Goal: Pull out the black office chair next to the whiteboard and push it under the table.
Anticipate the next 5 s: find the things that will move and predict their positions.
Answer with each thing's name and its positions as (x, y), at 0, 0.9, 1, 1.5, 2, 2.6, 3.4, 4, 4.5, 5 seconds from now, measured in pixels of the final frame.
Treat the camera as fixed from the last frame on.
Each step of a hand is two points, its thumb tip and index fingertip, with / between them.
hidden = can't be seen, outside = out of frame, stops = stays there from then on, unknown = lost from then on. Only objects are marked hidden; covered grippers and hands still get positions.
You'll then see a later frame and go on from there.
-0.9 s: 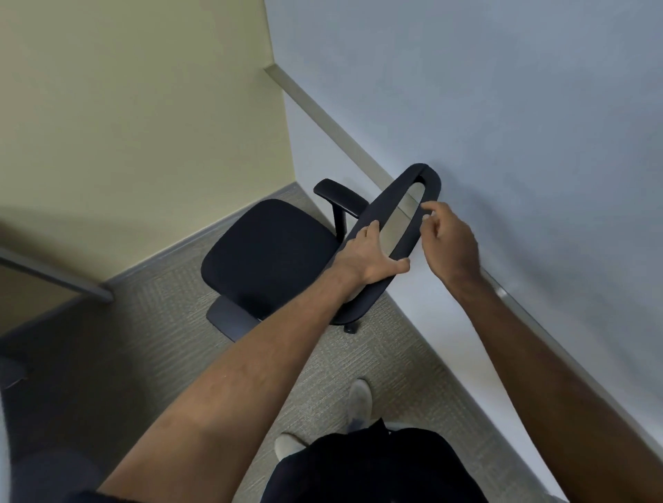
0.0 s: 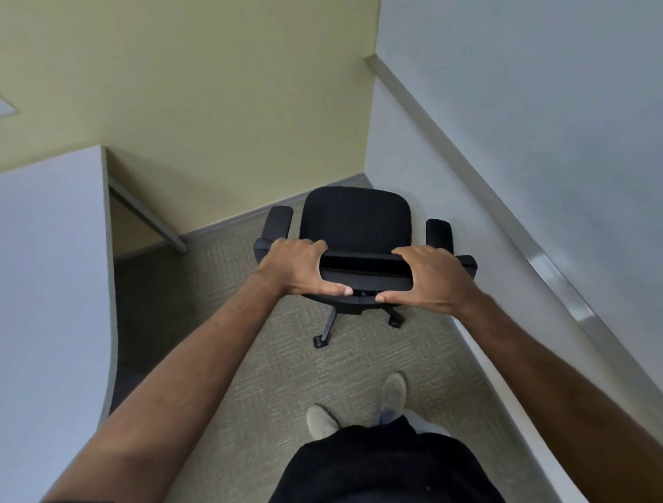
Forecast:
black office chair: (360, 254) (273, 268) (255, 271) (188, 280) (149, 261) (126, 206) (95, 183) (81, 177) stops
left hand: (349, 289)/(316, 257) (270, 296)/(236, 272) (253, 298)/(221, 273) (200, 314)/(167, 296) (177, 272)/(141, 287) (145, 200)/(117, 232) (98, 179)/(74, 211) (89, 166)/(66, 199) stops
right hand: (376, 296)/(394, 253) (302, 261)/(316, 246) (287, 253)/(302, 244) (235, 212)/(256, 224) (177, 171)/(196, 186) (106, 136)/(132, 150) (53, 123)/(84, 137) (41, 114)/(65, 131) (39, 112)/(63, 128) (44, 117)/(65, 131)

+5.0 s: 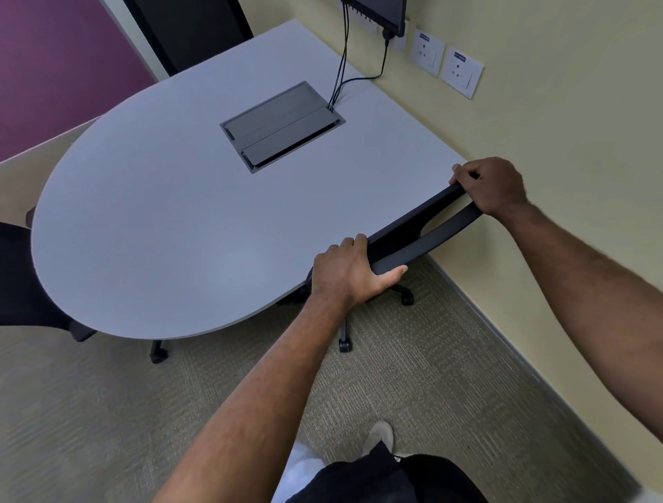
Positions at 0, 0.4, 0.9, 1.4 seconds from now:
black office chair: (394, 245) (395, 247) (391, 265) (383, 285)
left hand: (403, 266)/(360, 247) (400, 267)/(358, 250) (393, 267)/(364, 242) (366, 282)/(345, 265)
right hand: (458, 168)/(454, 187) (449, 179)/(452, 198) (423, 221)/(430, 209) (398, 258)/(412, 229)

